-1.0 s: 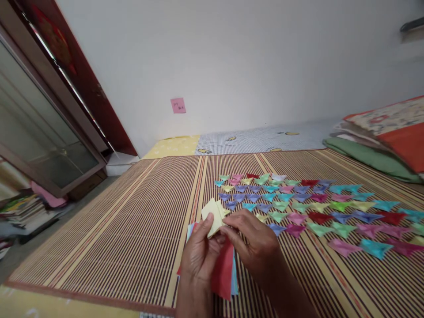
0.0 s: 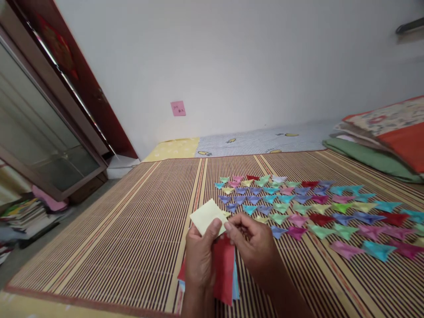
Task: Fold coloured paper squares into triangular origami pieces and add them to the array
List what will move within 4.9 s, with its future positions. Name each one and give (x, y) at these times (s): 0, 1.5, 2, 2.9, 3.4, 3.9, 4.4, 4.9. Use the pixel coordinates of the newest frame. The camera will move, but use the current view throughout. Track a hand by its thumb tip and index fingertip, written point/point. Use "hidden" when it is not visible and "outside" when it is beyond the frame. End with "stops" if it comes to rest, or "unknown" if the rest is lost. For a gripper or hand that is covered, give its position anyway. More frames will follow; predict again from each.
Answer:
pale yellow folded paper: (209, 217) (221, 231) (216, 227) (220, 222) (216, 224) (224, 233) (225, 240) (228, 236)
left hand: (219, 217)/(214, 211) (218, 221)/(218, 223) (216, 219)/(212, 221) (217, 215)/(222, 214) (219, 219)/(219, 214) (211, 217)/(215, 227) (222, 223)/(229, 222) (214, 222)/(227, 220)
right hand: (227, 222)/(230, 236) (227, 230)/(230, 239) (226, 232)/(232, 239) (220, 235)/(223, 244) (240, 220)/(243, 229) (231, 227)/(240, 237) (232, 220)/(235, 231) (235, 214)/(236, 223)

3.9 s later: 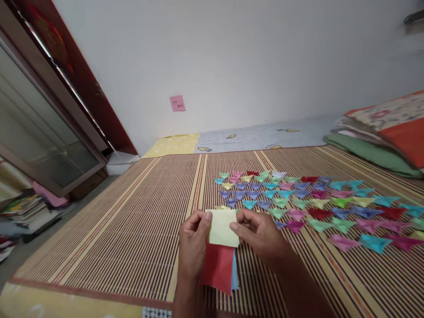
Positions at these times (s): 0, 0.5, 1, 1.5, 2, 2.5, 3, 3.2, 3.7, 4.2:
left hand: (211, 212)/(215, 222) (221, 218)/(228, 216) (214, 216)/(227, 215) (203, 209)/(221, 216) (220, 230)/(219, 213) (224, 225)/(221, 217) (224, 223)/(223, 218) (225, 223)/(225, 219) (222, 218)/(228, 223) (226, 221)/(231, 232)
right hand: (231, 221)/(239, 231) (231, 214)/(234, 225) (234, 209)/(236, 217) (230, 225)/(226, 220) (233, 223)/(228, 220) (229, 225)/(225, 220) (230, 216)/(231, 222) (231, 214)/(230, 217) (231, 219)/(231, 220) (231, 217)/(234, 223)

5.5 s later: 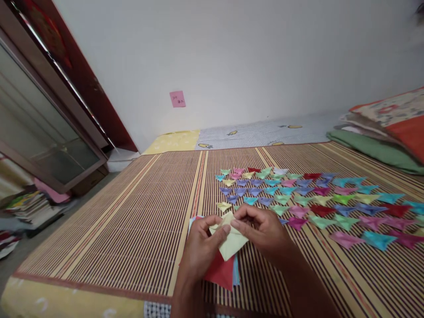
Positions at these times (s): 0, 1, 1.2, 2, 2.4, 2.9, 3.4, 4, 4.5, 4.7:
pale yellow folded paper: (229, 236) (227, 233) (227, 234) (225, 233) (220, 229) stops
left hand: (232, 223)/(230, 231) (231, 224)/(227, 233) (234, 226)/(228, 232) (234, 230)/(226, 234) (223, 224)/(217, 229) (212, 213)/(213, 221) (217, 215)/(214, 219) stops

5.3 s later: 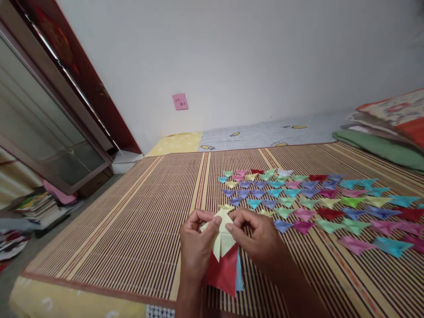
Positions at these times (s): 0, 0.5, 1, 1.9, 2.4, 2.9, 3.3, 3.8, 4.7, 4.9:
pale yellow folded paper: (222, 233) (224, 239) (225, 240) (228, 238) (240, 231) (242, 227) (231, 230) (236, 246) (230, 238) (230, 237)
left hand: (220, 216)/(213, 222) (224, 219)/(217, 214) (224, 219)/(220, 226) (226, 219)/(221, 226) (238, 230)/(230, 227) (228, 222)/(233, 228) (240, 234)/(231, 237) (247, 241)/(241, 243) (232, 227)/(230, 234) (233, 229)/(230, 235)
right hand: (230, 224)/(240, 234) (230, 224)/(239, 234) (229, 225)/(235, 228) (236, 220)/(237, 230) (235, 219)/(239, 226) (238, 217)/(242, 224) (231, 223)/(237, 230) (232, 228)/(243, 237) (236, 223)/(235, 220) (237, 221)/(237, 223)

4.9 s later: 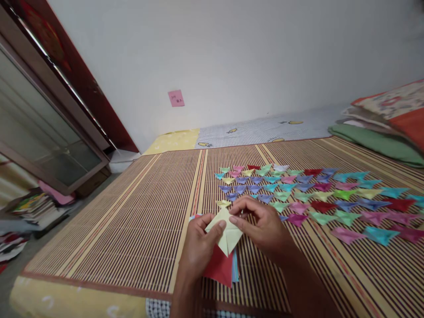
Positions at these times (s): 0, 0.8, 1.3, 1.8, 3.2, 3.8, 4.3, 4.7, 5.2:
pale yellow folded paper: (225, 231) (224, 230) (227, 233) (226, 232) (230, 235) (231, 238) (225, 233) (223, 232) (222, 229)
left hand: (228, 223)/(226, 229) (229, 220)/(228, 226) (229, 222)/(229, 231) (230, 223)/(229, 230) (238, 229)/(234, 237) (234, 229)/(232, 234) (225, 223)/(225, 227) (226, 223)/(224, 230) (230, 226)/(225, 226)
right hand: (232, 216)/(232, 217) (232, 217)/(234, 217) (232, 217)/(235, 219) (231, 219)/(233, 216) (232, 220)/(236, 218) (232, 222)/(238, 231) (228, 225)/(240, 236) (236, 219)/(241, 228) (230, 224)/(239, 232)

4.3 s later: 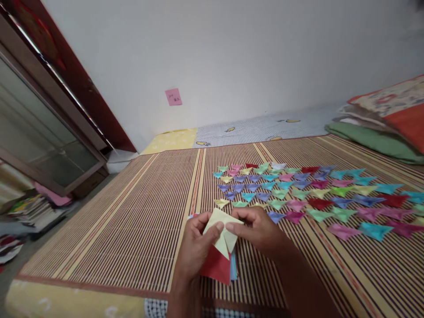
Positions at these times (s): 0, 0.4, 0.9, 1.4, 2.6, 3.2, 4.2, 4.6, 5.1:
pale yellow folded paper: (223, 231) (222, 231) (220, 228) (227, 203) (219, 212) stops
left hand: (223, 222)/(224, 226) (224, 222)/(222, 229) (228, 225)/(224, 225) (234, 221)/(225, 213) (223, 218)/(220, 215) (219, 217)/(216, 222) (216, 213)/(215, 217) stops
right hand: (226, 224)/(238, 235) (234, 217)/(239, 227) (229, 223)/(237, 230) (232, 202)/(235, 209) (225, 215)/(225, 223) (223, 215)/(223, 219) (225, 208)/(225, 217) stops

